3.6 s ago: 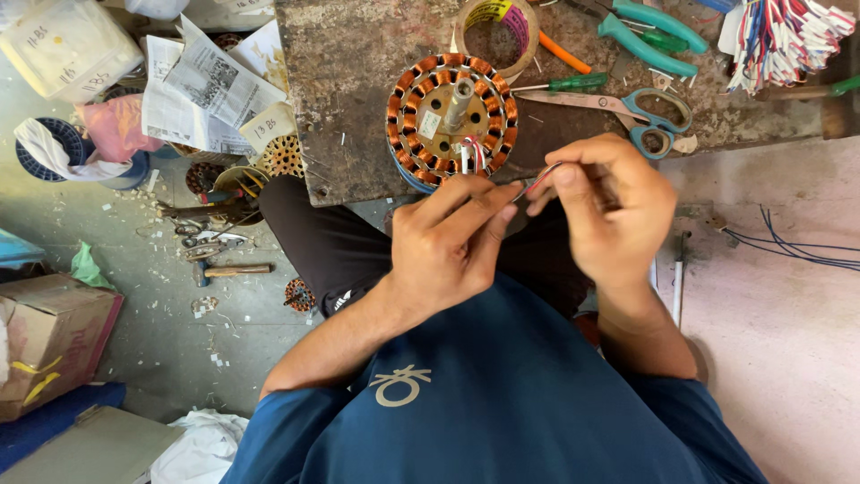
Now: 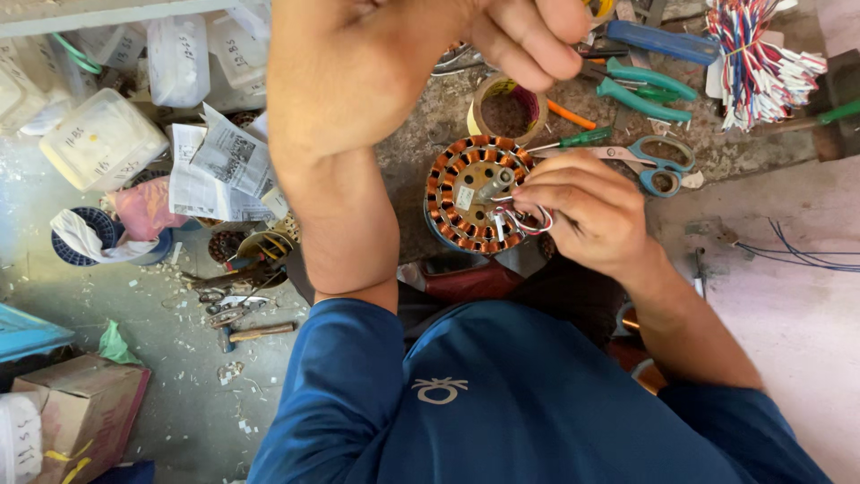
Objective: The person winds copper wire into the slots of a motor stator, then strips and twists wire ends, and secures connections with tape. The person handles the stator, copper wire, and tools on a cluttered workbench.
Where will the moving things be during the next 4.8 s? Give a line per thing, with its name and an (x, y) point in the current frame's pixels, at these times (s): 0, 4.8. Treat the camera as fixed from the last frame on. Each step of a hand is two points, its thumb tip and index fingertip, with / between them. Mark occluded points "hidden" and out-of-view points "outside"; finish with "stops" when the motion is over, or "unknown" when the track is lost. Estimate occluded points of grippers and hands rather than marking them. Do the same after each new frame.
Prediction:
red, white and black lead wires: (529, 219) (489, 199)
right hand: (524, 195)/(521, 191) (512, 190)/(500, 169)

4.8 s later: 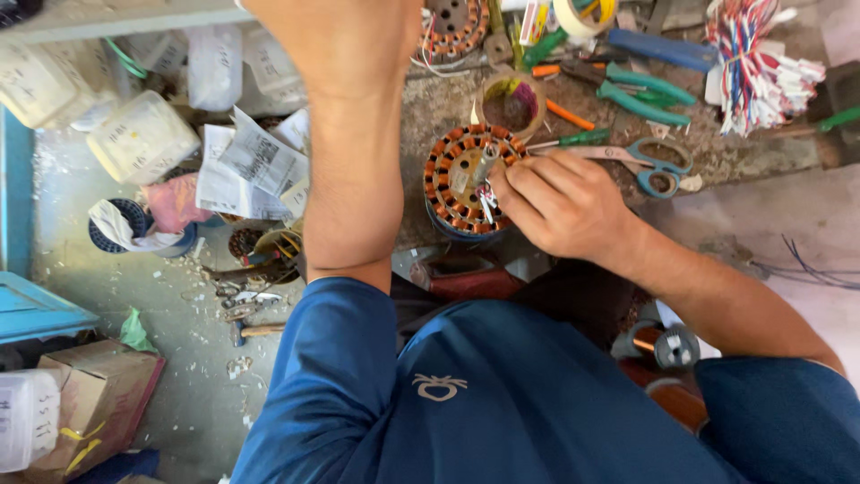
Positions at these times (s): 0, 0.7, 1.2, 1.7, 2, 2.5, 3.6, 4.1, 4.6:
copper-wound motor stator: (474, 179) (475, 178) (473, 178) (458, 149) (458, 145) (457, 148) (466, 147) stops
blue spool of copper wire: (464, 231) (464, 231) (468, 229) (464, 207) stops
red, white and black lead wires: (488, 198) (487, 198) (486, 191) (477, 157) (473, 152) (474, 143) (467, 107) (468, 105) (475, 103)
right hand: (511, 190)/(498, 169) (505, 193)/(495, 177) (464, 237)/(537, 164) (462, 214)/(482, 92) (485, 162)/(491, 150) (468, 167)/(481, 155) (469, 163)/(485, 160) stops

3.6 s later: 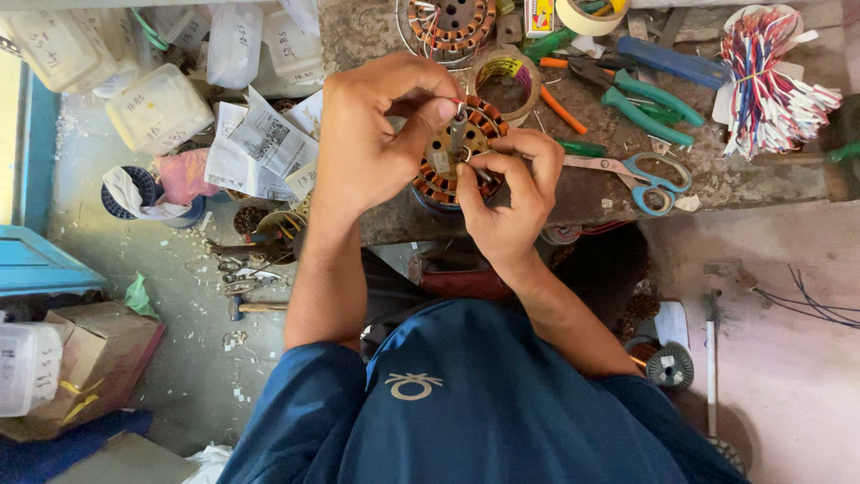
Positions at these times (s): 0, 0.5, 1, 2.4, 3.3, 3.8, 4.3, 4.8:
red, white and black lead wires: (461, 110) (462, 109) (469, 107) (461, 109) (474, 105) (469, 101) (473, 98) (477, 84)
left hand: (447, 105)/(448, 96) (451, 103)/(444, 95) (466, 117)/(460, 104) (447, 107)/(441, 104) (472, 114)/(457, 105) (461, 112)/(452, 101) (466, 106)/(460, 92) (471, 88)/(465, 80)
right hand: (462, 167)/(476, 165) (462, 168)/(478, 167) (462, 168)/(477, 166) (464, 168)/(479, 162) (469, 161)/(484, 149) (469, 163)/(476, 149) stops

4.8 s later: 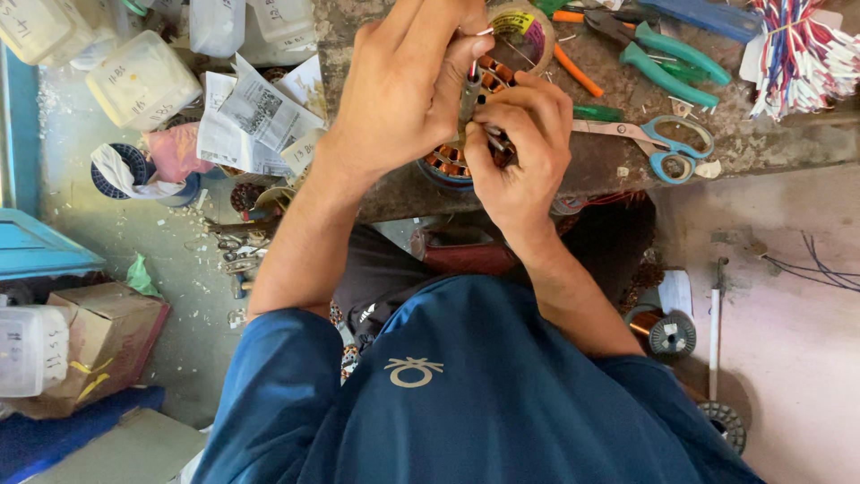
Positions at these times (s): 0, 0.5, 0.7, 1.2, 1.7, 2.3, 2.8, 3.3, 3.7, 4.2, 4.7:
red, white and black lead wires: (481, 36) (498, 41) (500, 41) (497, 38) (504, 49) (500, 36) (479, 17) (479, 27) (478, 32) (485, 38) (495, 49)
left hand: (474, 41)/(468, 31) (490, 67)/(471, 48) (492, 56)/(477, 56) (482, 52)/(479, 48) (486, 58)/(479, 50) (484, 47)/(479, 41) (474, 27)/(463, 37) (473, 34)/(465, 42) (472, 44)/(465, 46) (475, 50)/(467, 46) (487, 55)/(481, 49)
right hand: (474, 124)/(482, 119) (481, 142)/(492, 124) (477, 127)/(491, 108) (481, 124)/(488, 117) (486, 126)/(486, 118) (484, 117)/(483, 105) (472, 119)/(479, 100) (469, 155)/(487, 115) (468, 166)/(486, 116) (474, 165)/(478, 124) (552, 47)/(552, 13)

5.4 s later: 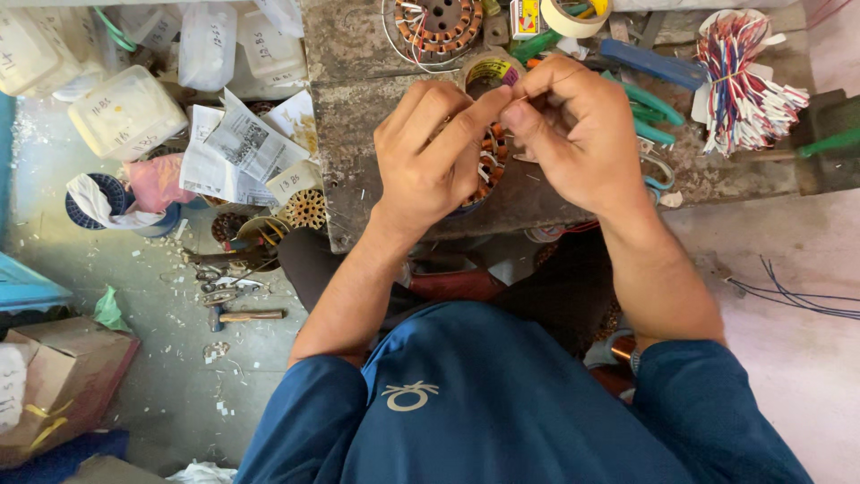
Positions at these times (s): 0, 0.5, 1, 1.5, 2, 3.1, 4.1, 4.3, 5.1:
copper-wound motor stator: (470, 155) (458, 155) (443, 145) (443, 145) (438, 162) (452, 158) (459, 151) (460, 147) (460, 154)
red, white and black lead wires: (512, 98) (478, 121) (434, 86) (431, 125) (460, 97) stops
left hand: (482, 119)/(498, 90) (472, 114)/(478, 100) (434, 104)/(427, 97) (424, 141)/(418, 136) (458, 160)/(451, 127) (464, 168)/(464, 121) (475, 171)/(472, 146) (466, 172)/(476, 141) (475, 174)/(506, 108)
right hand: (503, 104)/(513, 102) (692, 24)/(690, 23) (644, 52)/(649, 54) (509, 187)/(515, 175) (496, 176)/(498, 166) (506, 170)/(494, 154) (494, 188)/(503, 170) (493, 188)/(502, 171) (492, 193)/(492, 179)

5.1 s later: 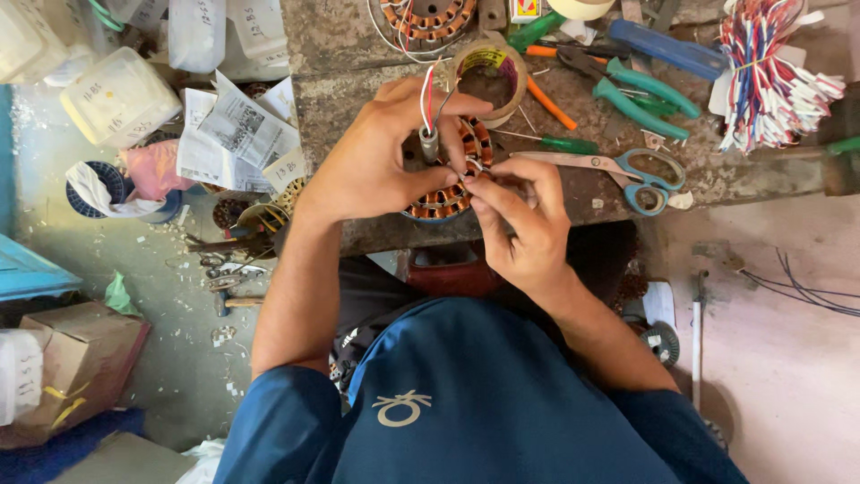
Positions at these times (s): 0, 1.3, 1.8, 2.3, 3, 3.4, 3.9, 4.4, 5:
copper-wound motor stator: (433, 157) (420, 158) (420, 158) (420, 158) (420, 158) (425, 153) (333, 132) (296, 131) (255, 181)
red, white and black lead wires: (427, 97) (390, 153) (397, 160) (381, 159) (404, 114) (404, 114) hidden hidden hidden
left hand: (452, 176)/(483, 106) (381, 177)/(362, 167) (384, 182)/(362, 161) (382, 179)/(336, 155) (297, 141)/(272, 142) (438, 168)/(408, 137) (228, 145)/(267, 123) (207, 166)/(254, 113) (168, 220)/(214, 151)
right hand: (472, 195)/(472, 181) (504, 189)/(511, 168) (501, 190)/(508, 173) (501, 191)/(505, 174) (498, 188)/(504, 173) (499, 183)/(506, 167) (494, 182)/(501, 170) (501, 180)/(503, 165) (496, 178)/(504, 164)

